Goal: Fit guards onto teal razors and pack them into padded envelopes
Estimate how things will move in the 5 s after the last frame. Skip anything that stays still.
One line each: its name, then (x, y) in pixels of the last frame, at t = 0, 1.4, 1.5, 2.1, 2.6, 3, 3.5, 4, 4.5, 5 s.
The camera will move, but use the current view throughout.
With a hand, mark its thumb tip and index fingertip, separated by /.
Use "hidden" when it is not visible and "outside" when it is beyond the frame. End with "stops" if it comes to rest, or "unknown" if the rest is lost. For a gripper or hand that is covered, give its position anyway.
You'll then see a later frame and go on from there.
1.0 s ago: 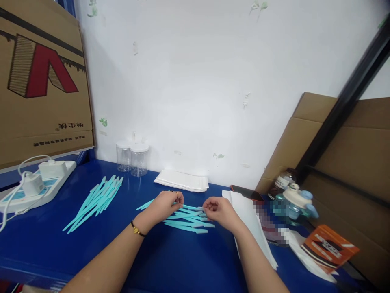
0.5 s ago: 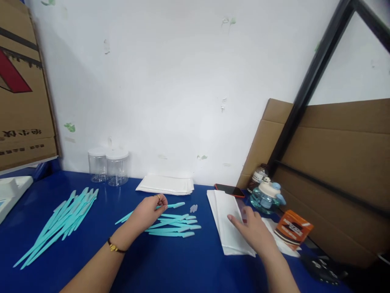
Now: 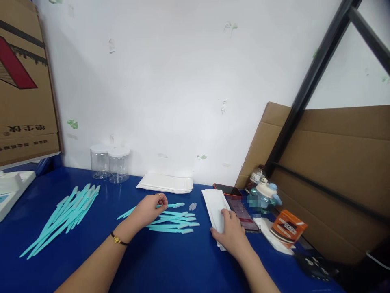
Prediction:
teal razor: (166, 206) (157, 202) (163, 205) (167, 209) (170, 212) (173, 218) hidden hidden hidden hidden
teal razor: (128, 213) (128, 213) (128, 213) (128, 213) (128, 213) (128, 213) (136, 205) (138, 205) (166, 207) (166, 207)
clear razor guard: (193, 208) (193, 199) (190, 201) (187, 206) (184, 209) (186, 216) hidden hidden hidden hidden
left hand: (167, 206)/(165, 207) (157, 204)/(156, 205) (163, 206)/(162, 206) (166, 210)/(165, 211) (171, 212)/(170, 213) (176, 219)/(175, 216) (138, 204)/(137, 205) (139, 205)/(139, 206) (164, 209)/(165, 209) (167, 208)/(166, 209)
right hand: (215, 227)/(220, 213) (196, 198)/(194, 198) (194, 199)/(193, 199) (190, 203)/(189, 204) (186, 207)/(186, 207) (191, 216)/(191, 217) (193, 207)/(191, 209) (194, 205)/(191, 205) (192, 199)/(190, 203) (188, 201)/(187, 204)

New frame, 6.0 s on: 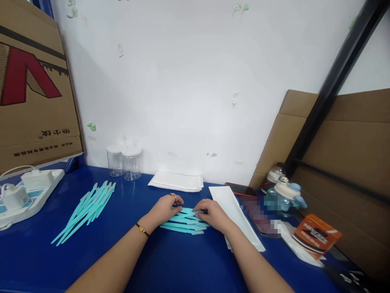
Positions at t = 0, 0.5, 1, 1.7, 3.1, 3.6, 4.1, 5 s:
bunch of teal razors: (184, 221) (183, 218) (183, 218) (192, 213) (195, 201) (215, 196) (207, 199) (222, 198)
left hand: (180, 208)/(182, 204) (179, 205)/(181, 203) (178, 205)/(180, 204) (188, 223)/(191, 211) (202, 208)/(203, 201) (198, 221)/(200, 209) (176, 190)/(176, 180) (178, 186)/(180, 187)
right hand: (197, 214)/(193, 211) (194, 217)/(193, 215) (195, 218)/(192, 215) (218, 194)/(215, 190) (187, 193)/(192, 176) (210, 187)/(204, 194) (200, 189)/(197, 196) (213, 183)/(213, 188)

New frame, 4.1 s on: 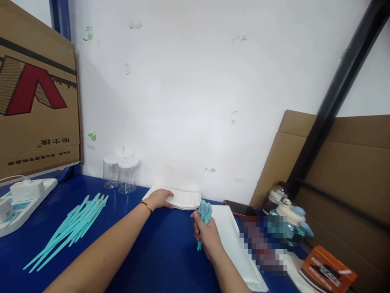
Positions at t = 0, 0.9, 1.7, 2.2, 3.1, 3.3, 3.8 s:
bunch of teal razors: (204, 224) (219, 222) (216, 217) (228, 189) (198, 199) hidden hidden
white padded envelope: (174, 197) (176, 198) (165, 227) (179, 218) (178, 210) (177, 211) (187, 240)
left hand: (172, 207)/(173, 195) (174, 204)/(176, 205) (178, 237)/(190, 197) (191, 229)/(192, 193) (194, 215)/(176, 186) (192, 212)/(172, 186) (182, 195)/(183, 180)
right hand: (196, 210)/(193, 217) (211, 205)/(211, 210) (205, 215)/(208, 213) (225, 175)/(218, 187) (200, 182)/(201, 180) (199, 187)/(203, 173) (208, 198)/(204, 184)

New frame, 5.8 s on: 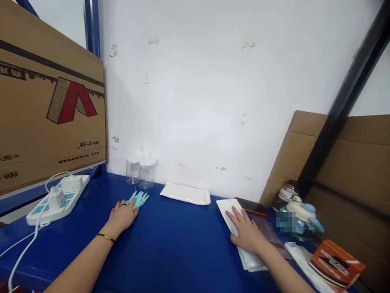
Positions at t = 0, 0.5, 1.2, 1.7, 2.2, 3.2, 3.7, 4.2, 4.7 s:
bunch of teal razors: (133, 204) (140, 204) (139, 212) (141, 213) (151, 221) (159, 227) (180, 235) stops
small bunch of teal razors: (129, 202) (139, 201) (139, 205) (130, 213) (130, 213) (130, 213) (130, 213) (135, 207) (130, 209)
small stack of white padded envelopes: (241, 239) (251, 240) hidden hidden hidden hidden hidden hidden hidden
left hand: (137, 207)/(134, 198) (140, 212)/(138, 207) (138, 215)/(129, 215) (145, 219)/(147, 210) (156, 218)/(156, 212) (159, 232)/(162, 221) (180, 239)/(181, 223) (143, 209)/(143, 205) (153, 218)/(153, 211)
right hand: (234, 236)/(226, 212) (214, 221)/(213, 200) (208, 221)/(205, 208) (209, 223)/(206, 209) stops

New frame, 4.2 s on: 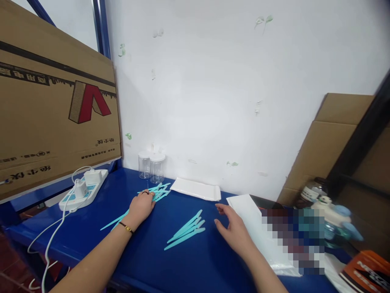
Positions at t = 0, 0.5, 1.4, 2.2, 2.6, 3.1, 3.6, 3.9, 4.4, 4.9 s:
bunch of teal razors: (187, 230) (187, 230) (187, 230) (187, 230) (187, 230) (187, 230) (187, 230) (187, 230) (186, 225) (191, 218)
left hand: (154, 201)/(154, 198) (162, 211)/(162, 204) (173, 215)/(175, 209) (135, 204)/(133, 206) (151, 208)/(149, 209) (160, 206)/(159, 206) (159, 198)/(158, 200) (171, 215)/(170, 211) (188, 237)/(183, 218) (185, 224)/(187, 220)
right hand: (219, 219)/(216, 205) (218, 220)/(215, 207) (219, 219)/(216, 206) (217, 220)/(215, 207) (218, 220)/(215, 207) (218, 220)/(215, 207) (218, 220)/(215, 207) (218, 220)/(215, 207) (217, 227)/(209, 210) (217, 226)/(211, 210)

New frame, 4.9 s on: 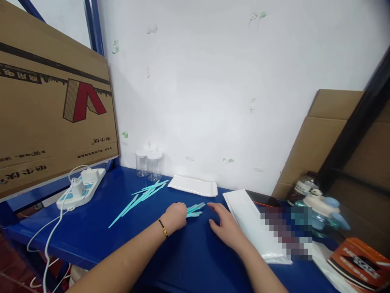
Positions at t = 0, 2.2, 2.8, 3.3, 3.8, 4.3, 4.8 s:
bunch of teal razors: (188, 213) (206, 220) (219, 207) (231, 207) (233, 210) (232, 211) (258, 184)
white padded envelope: (193, 185) (193, 185) (193, 184) (192, 185) (190, 193) (187, 209) (196, 210)
left hand: (182, 219)/(184, 215) (218, 231)/(219, 215) (193, 191)/(192, 184) (192, 192)/(190, 192) unknown
right hand: (213, 220)/(207, 204) (199, 207)/(198, 203) (214, 193)/(215, 195) (226, 189)/(226, 190) (228, 190)/(231, 200) (215, 204)/(215, 198) (258, 159)/(255, 173)

